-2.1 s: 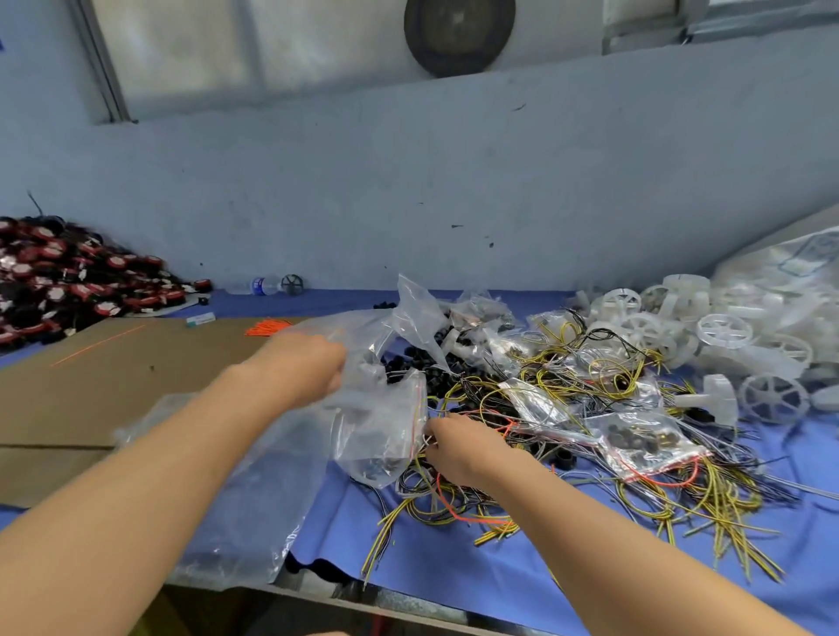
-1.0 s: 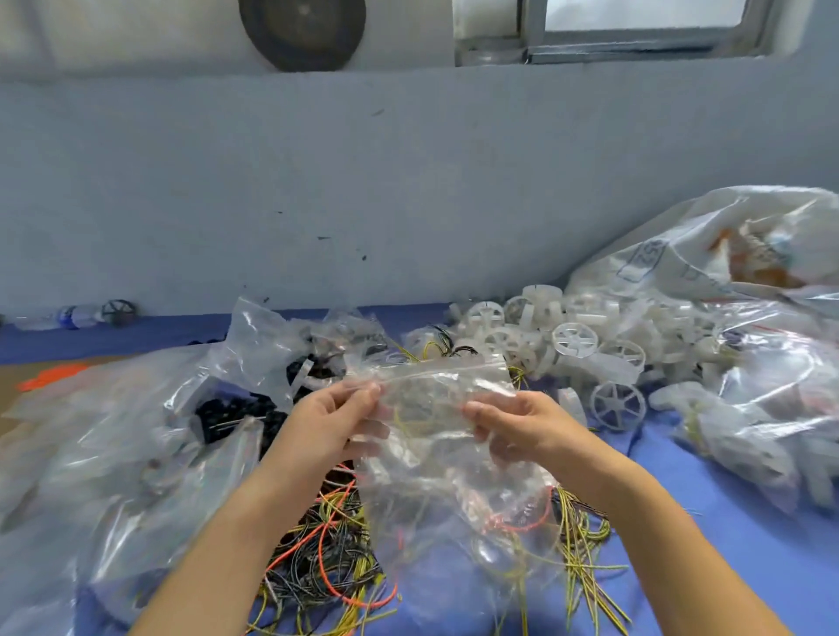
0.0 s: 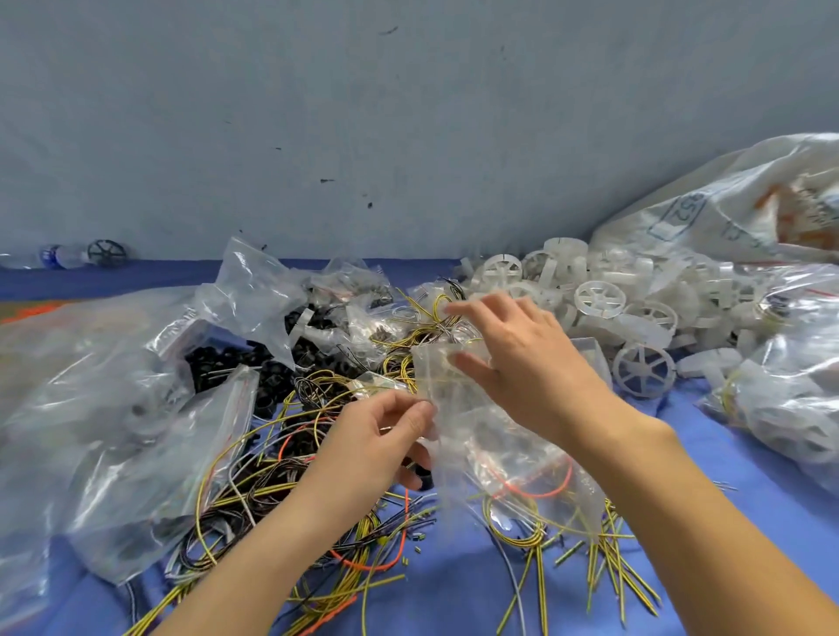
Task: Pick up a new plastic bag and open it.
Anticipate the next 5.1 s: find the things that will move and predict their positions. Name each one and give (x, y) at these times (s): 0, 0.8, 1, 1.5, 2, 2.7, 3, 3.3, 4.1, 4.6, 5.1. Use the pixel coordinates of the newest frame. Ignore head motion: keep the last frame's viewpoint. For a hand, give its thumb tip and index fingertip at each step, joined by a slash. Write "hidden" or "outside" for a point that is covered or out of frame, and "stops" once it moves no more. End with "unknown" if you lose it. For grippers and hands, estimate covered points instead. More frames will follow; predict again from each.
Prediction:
clear plastic zip bag: (509, 446) (486, 445) (487, 444) (487, 451) (483, 454) (486, 451) (489, 453) (494, 444) (532, 474) (651, 392) (565, 470)
left hand: (427, 407)/(436, 413) (423, 379)/(446, 396) (419, 379)/(444, 400) (433, 385)/(437, 405) (427, 384)/(430, 401) (432, 392)/(440, 402) (432, 404)/(439, 413) (430, 391)/(436, 402) (455, 398)/(449, 402) (471, 430)/(467, 432) (434, 444)/(431, 430)
right hand: (451, 350)/(445, 310) (422, 411)/(408, 409) (427, 434)/(403, 421) (425, 434)/(410, 408) (440, 410)/(420, 407) (432, 419)/(417, 401) (440, 408)/(429, 407) (449, 402)/(449, 413) (524, 363)/(492, 327) (660, 292)/(602, 248) (545, 412)/(536, 358)

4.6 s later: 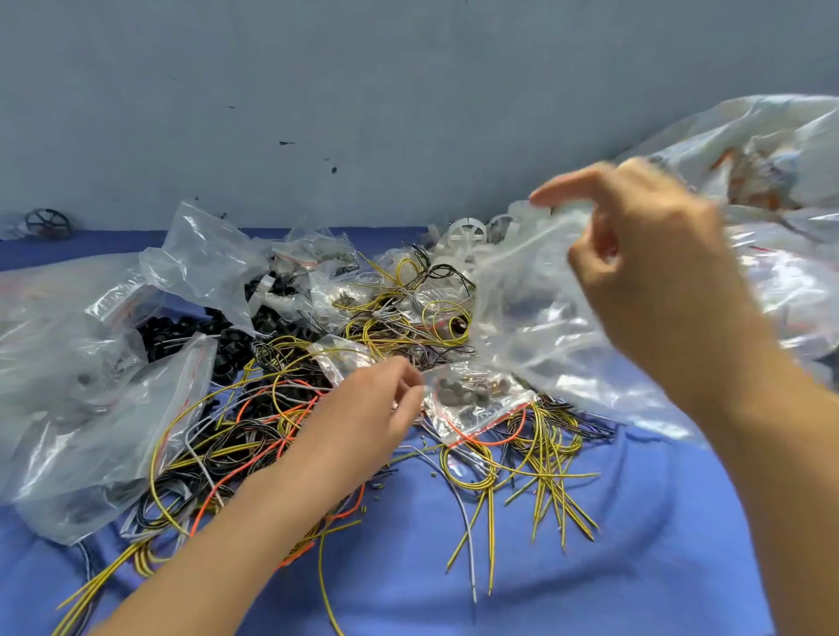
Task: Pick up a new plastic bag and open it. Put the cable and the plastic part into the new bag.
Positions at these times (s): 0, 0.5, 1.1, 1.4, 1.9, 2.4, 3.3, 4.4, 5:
clear plastic zip bag: (577, 328) (507, 413) (555, 340) (551, 384) (550, 406) (584, 433) (584, 433) (562, 407) (563, 391)
coiled yellow cable: (471, 468) (471, 468) (476, 471) (479, 471) (384, 363) (386, 361) (400, 356) (426, 355) (434, 361)
left hand: (425, 384)/(422, 387) (393, 401)/(390, 388) (479, 454)/(482, 434) (472, 478)/(471, 465) (357, 344)/(370, 356) (319, 331)/(316, 376) (375, 353)/(402, 378) (398, 390)/(414, 420) (406, 395)/(424, 427)
right hand: (595, 237)/(541, 194) (495, 363)/(487, 312) (583, 286)/(568, 260) (527, 332)/(501, 314) (493, 349)/(479, 329) (415, 347)/(404, 361) (419, 323)/(391, 349) (517, 302)/(500, 301) (540, 371)/(556, 333)

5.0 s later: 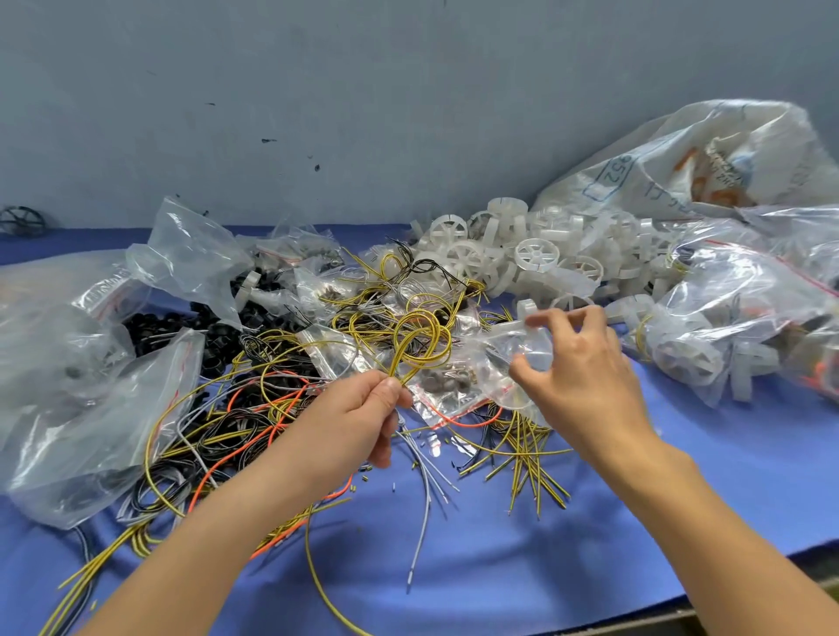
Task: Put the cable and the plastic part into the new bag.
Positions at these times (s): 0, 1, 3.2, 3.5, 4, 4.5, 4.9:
clear plastic zip bag: (537, 374) (506, 334) (450, 428) (431, 424) (429, 424) (421, 429) (413, 430)
coiled yellow cable: (417, 344) (421, 323) hidden hidden hidden hidden hidden
coiled black cable: hidden hidden hidden hidden hidden (270, 475) (272, 453)
left hand: (392, 379)/(409, 408) (384, 436)/(406, 422) (399, 405)/(421, 435) (311, 355)/(336, 372) (254, 465)/(256, 481) (300, 452)/(276, 482) (297, 385)/(286, 431)
right hand: (516, 356)/(531, 321) (413, 361)/(379, 327) (397, 381)/(385, 370) (431, 360)/(421, 357) (439, 354)/(422, 336) (427, 364)/(409, 342) (397, 383)/(385, 349)

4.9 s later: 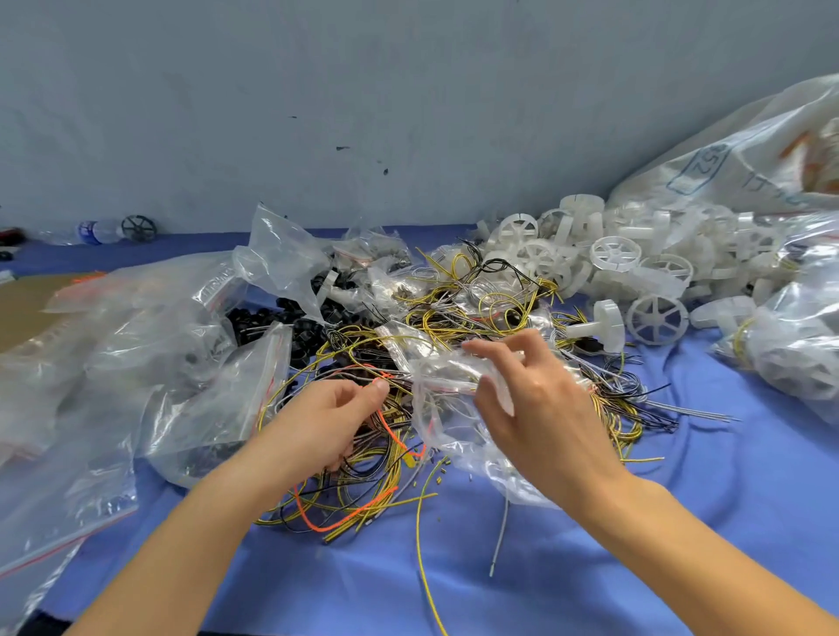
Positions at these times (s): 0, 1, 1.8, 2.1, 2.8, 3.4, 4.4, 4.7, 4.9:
clear plastic zip bag: (498, 426) (521, 421) (508, 448) stops
coiled yellow cable: hidden (579, 422) (547, 461) stops
coiled black cable: (361, 439) (311, 379) (440, 354) (443, 369) (445, 358) (443, 364) (444, 341) stops
left hand: (384, 377)/(372, 420) (305, 360)/(323, 394) (428, 359)/(443, 338) (423, 353)/(430, 352) (433, 341)/(432, 344) (439, 360)/(426, 379) (436, 341)/(439, 364) (447, 338)/(466, 354) (442, 334)/(430, 354)
right hand: (481, 379)/(468, 346) (412, 409)/(405, 406) (461, 362)/(458, 379) (477, 362)/(474, 384) (453, 349)/(443, 372) (465, 336)/(446, 373) (465, 319)/(441, 340) (467, 308)/(444, 331) (464, 311)/(437, 332)

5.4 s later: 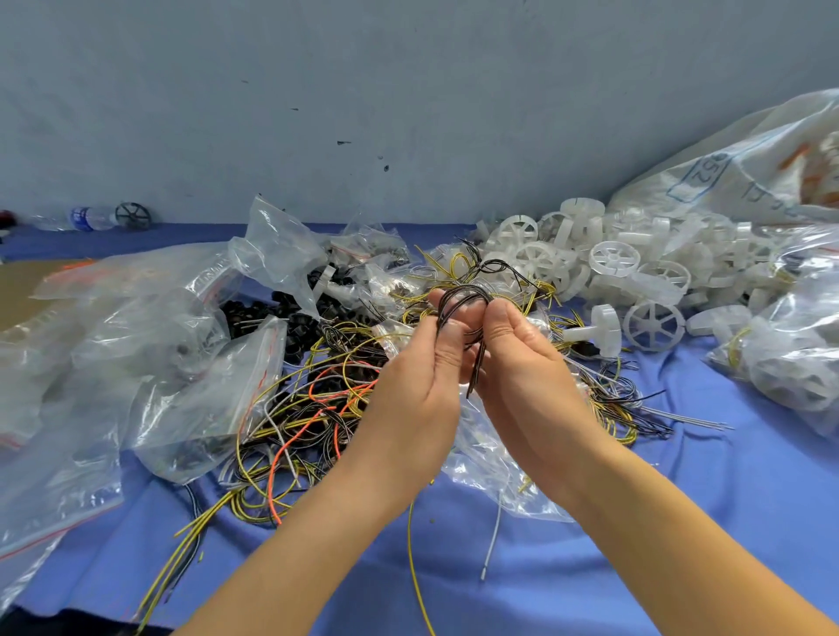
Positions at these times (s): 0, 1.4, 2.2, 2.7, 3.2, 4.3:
clear plastic zip bag: (501, 456) (492, 448) (540, 449) (545, 454) (495, 441) (517, 475)
coiled black cable: (463, 316) (424, 428) hidden hidden hidden hidden
left hand: (461, 323)/(491, 330) (392, 449)/(380, 473) (453, 443)/(450, 419) unknown
right hand: (482, 301)/(446, 319) (444, 398)/(440, 395) (418, 396)/(392, 390) (394, 430)/(368, 419) (509, 360)/(491, 355) (521, 457)/(509, 466)

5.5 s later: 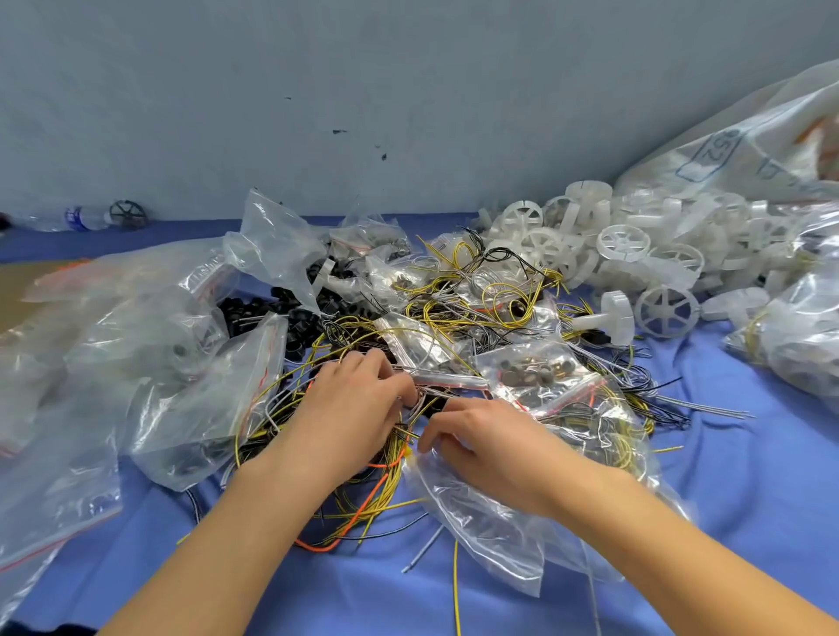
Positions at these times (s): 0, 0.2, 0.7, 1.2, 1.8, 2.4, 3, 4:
coiled white cable: hidden hidden (410, 399) (421, 392) (378, 299) (400, 311) (296, 264) (407, 343)
second coiled white cable: hidden hidden hidden hidden (393, 325) (426, 335) (434, 334) hidden
left hand: (404, 394)/(418, 385) (400, 390)/(407, 383) (423, 380)/(415, 394) (433, 374)/(419, 413) (360, 281)/(385, 299) (401, 297)/(413, 315) (271, 245)/(294, 252) (409, 303)/(412, 305)
right hand: (441, 434)/(413, 444) (449, 423)/(419, 428) (459, 424)/(433, 429) (463, 409)/(441, 415) (540, 303)/(518, 286) (402, 346)/(393, 342) (436, 287)/(410, 300) (428, 328)/(411, 315)

